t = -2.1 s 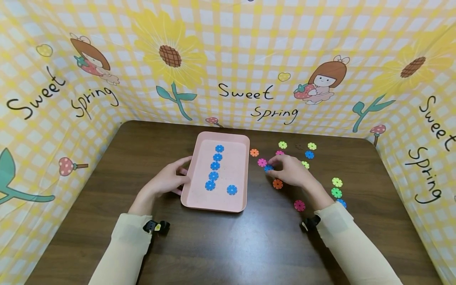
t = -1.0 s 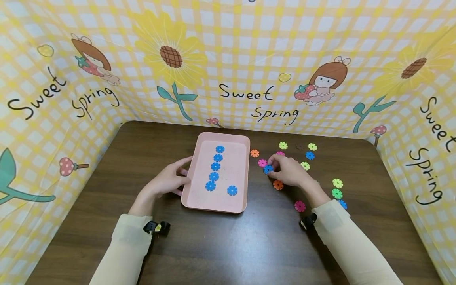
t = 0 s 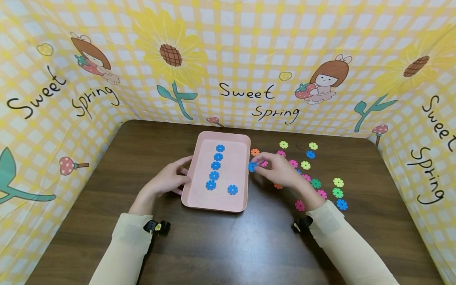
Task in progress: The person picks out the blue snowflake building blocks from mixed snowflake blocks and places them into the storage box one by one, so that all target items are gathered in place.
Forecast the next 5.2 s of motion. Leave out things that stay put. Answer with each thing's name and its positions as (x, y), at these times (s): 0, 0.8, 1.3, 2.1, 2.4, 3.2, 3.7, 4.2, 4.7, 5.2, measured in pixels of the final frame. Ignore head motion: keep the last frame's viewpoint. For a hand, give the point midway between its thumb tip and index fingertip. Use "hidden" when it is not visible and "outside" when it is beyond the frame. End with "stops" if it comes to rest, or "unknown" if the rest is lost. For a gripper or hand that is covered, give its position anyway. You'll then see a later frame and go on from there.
blue snowflake block: (252, 167) (234, 177) stops
blue snowflake block: (299, 172) (299, 172) (299, 172) (297, 173) (297, 173) (296, 173) (286, 168) (263, 165) (242, 163) (235, 167)
right hand: (245, 166) (227, 176) (234, 169) (281, 166) (288, 170) (287, 170) (277, 166) (256, 164) (235, 163) (227, 166)

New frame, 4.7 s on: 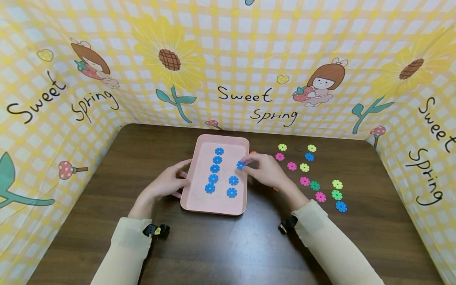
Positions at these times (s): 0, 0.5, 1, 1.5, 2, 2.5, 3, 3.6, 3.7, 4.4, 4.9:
blue snowflake block: (341, 207) (341, 207) (341, 207) (341, 207) (341, 207) (341, 207) (342, 205) (348, 204) (347, 201) (301, 180) (263, 164)
right hand: (234, 165) (226, 169) (231, 166) (257, 167) (306, 183) (328, 198) (330, 203) (330, 204) (328, 202) (292, 181) (255, 164)

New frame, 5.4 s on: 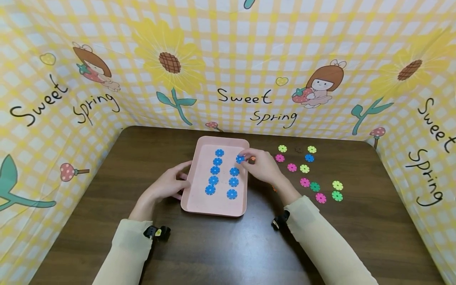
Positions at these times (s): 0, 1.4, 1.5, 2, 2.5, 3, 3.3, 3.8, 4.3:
blue snowflake block: (309, 158) (309, 158) (309, 158) (309, 158) (309, 157) (309, 156) (307, 154) (273, 151) (242, 151)
right hand: (232, 159) (252, 148) (260, 147) (293, 151) (301, 157) (301, 157) (298, 153) (265, 151) (234, 150)

